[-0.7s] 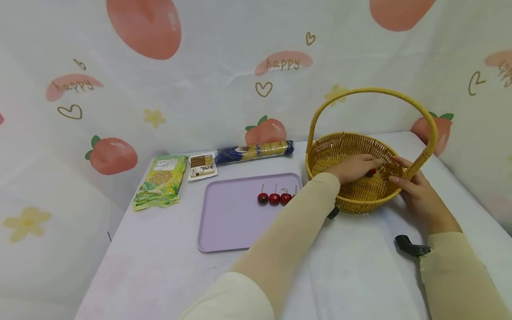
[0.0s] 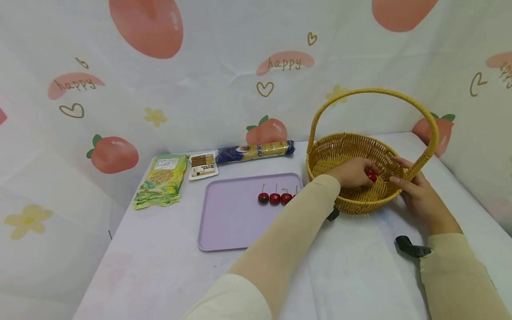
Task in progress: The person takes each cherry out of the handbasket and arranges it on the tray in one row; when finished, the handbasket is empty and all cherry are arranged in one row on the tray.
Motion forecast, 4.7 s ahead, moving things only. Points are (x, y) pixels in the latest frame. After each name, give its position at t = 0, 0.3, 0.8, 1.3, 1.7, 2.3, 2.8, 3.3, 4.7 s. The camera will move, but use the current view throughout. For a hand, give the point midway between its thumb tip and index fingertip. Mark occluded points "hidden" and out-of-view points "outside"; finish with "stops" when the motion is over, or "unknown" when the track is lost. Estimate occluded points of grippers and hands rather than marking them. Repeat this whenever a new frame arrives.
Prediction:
red cherry: (372, 177) (380, 168) (356, 162) (307, 170) (264, 178) (251, 195) stops
left hand: (377, 180) (386, 172) (362, 164) (311, 170) (267, 179) (253, 197) (254, 199) (254, 199) (252, 196)

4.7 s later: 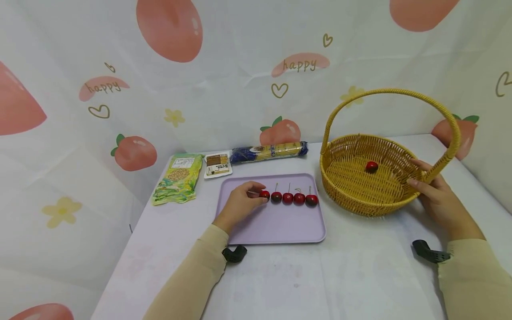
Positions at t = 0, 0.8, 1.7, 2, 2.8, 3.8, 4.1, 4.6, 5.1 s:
left hand: (264, 195) (263, 194) (289, 153) (311, 143) (352, 125) (380, 148) (379, 157) (377, 173) (375, 180)

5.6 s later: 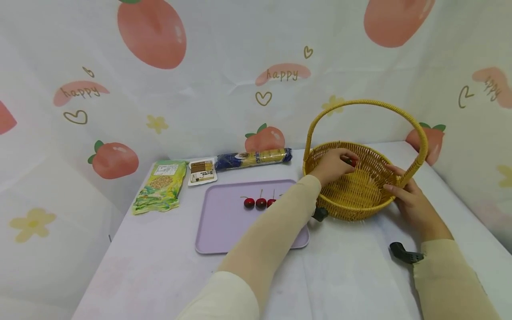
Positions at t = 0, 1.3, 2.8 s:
red cherry: (352, 163) (282, 186) hidden
left hand: (357, 165) (290, 188) unknown

